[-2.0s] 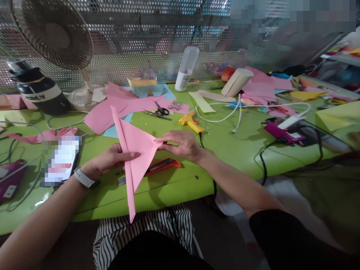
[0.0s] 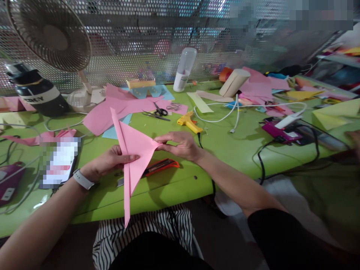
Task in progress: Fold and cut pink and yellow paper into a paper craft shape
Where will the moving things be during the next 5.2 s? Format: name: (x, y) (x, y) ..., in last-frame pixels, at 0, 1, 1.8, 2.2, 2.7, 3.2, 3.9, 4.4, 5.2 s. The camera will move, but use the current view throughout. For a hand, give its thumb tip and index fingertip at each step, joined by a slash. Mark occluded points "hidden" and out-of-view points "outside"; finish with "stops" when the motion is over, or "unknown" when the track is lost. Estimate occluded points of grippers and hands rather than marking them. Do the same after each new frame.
folded pink paper triangle: (134, 154) (129, 142) (128, 131) (133, 134) (131, 136) (136, 142) stops
black-handled scissors: (159, 112) (159, 112) (159, 112) (159, 112) (159, 112) (159, 112) (157, 108) (158, 109) (162, 147)
left hand: (138, 158)/(139, 159) (148, 151)/(152, 146) unknown
right hand: (157, 150)/(153, 144) (155, 143)/(157, 137) (151, 148)/(156, 144) (149, 153)/(147, 148) (160, 148)/(160, 148) (167, 119)/(166, 120) (157, 115)/(162, 113) (159, 115)/(163, 115) (162, 148)/(166, 149)

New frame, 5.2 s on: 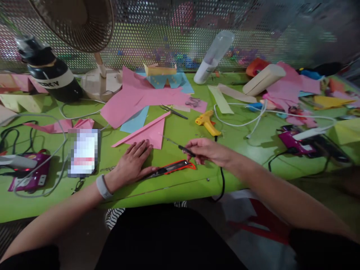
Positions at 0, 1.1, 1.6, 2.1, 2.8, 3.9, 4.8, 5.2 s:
black-handled scissors: (184, 149) (183, 152) (184, 153) (181, 150) (181, 151) (178, 149) (172, 143) (171, 143)
left hand: (157, 170)/(153, 146) (160, 162)/(153, 138) (159, 161)/(151, 139) (159, 161)/(152, 138) stops
right hand: (184, 150)/(186, 150) (180, 157)/(188, 161) (181, 159)/(190, 162) (177, 157)/(185, 160) (176, 156)/(185, 159) (172, 155)/(183, 158) (166, 148)/(176, 152) (166, 148)/(176, 153)

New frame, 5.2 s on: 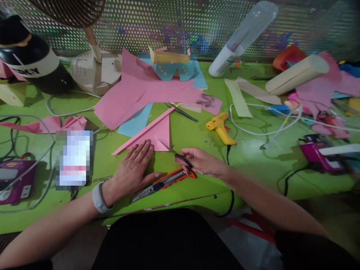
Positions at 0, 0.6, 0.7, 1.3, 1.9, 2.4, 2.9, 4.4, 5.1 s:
black-handled scissors: (177, 154) (174, 153) (173, 152) (171, 150) (168, 148) (168, 148) (168, 148) (168, 148) (196, 145)
right hand: (171, 161)/(181, 163) (168, 159)/(178, 162) (168, 158)/(177, 160) (166, 156)/(174, 159) (164, 154)/(171, 156) (163, 153)/(170, 156) (163, 154)/(171, 157) (163, 153)/(170, 156) (192, 152)/(203, 152)

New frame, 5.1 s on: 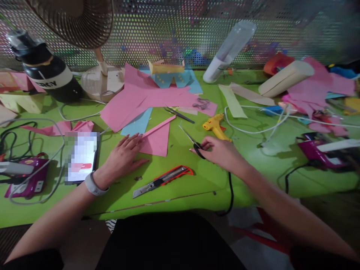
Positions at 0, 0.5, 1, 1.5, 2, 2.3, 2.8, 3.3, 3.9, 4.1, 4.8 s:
folded pink paper triangle: (152, 139) (152, 139) (151, 143) (147, 148) (148, 150) (146, 148) stops
left hand: (148, 160)/(147, 141) (137, 149)/(142, 144) (143, 160)/(148, 144) (142, 155)/(149, 151) (140, 156)/(149, 151) (150, 165)/(155, 158) (157, 176)/(159, 156) (158, 175)/(156, 156) (161, 179)/(153, 154) stops
right hand: (190, 150)/(201, 151) (179, 157)/(175, 142) (163, 148)/(161, 148) (158, 153)/(158, 156) (152, 151)/(157, 152) (151, 149)/(155, 150) (156, 145)/(156, 146) (158, 148)/(152, 147) (156, 155)/(150, 147) (156, 153)/(151, 149) (157, 153)/(152, 151)

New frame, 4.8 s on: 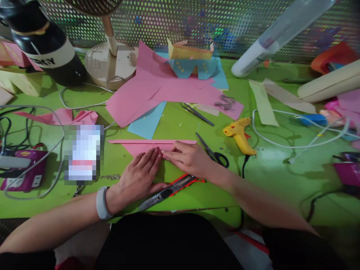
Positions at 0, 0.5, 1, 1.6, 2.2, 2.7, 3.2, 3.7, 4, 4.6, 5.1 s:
orange and black utility knife: (172, 190) (172, 190) (173, 189) (176, 197) (176, 197) (176, 197) (176, 197) (176, 197) (169, 197) (168, 194) (168, 194)
left hand: (168, 186)/(161, 155) (170, 186)/(161, 160) (169, 186)/(162, 158) (168, 183)/(160, 153) (167, 182)/(161, 151) (167, 180)/(161, 149) (167, 179)/(160, 149) (165, 177)/(157, 150) (164, 178)/(154, 149) stops
right hand: (168, 156)/(161, 153) (167, 159)/(161, 154) (167, 145)/(160, 140) (165, 140)/(161, 140) (166, 138)/(162, 139) (166, 138)/(162, 138) (167, 146)/(160, 142) (162, 171)/(158, 155) (160, 172)/(157, 155) (161, 157)/(156, 148) (157, 152)/(154, 143)

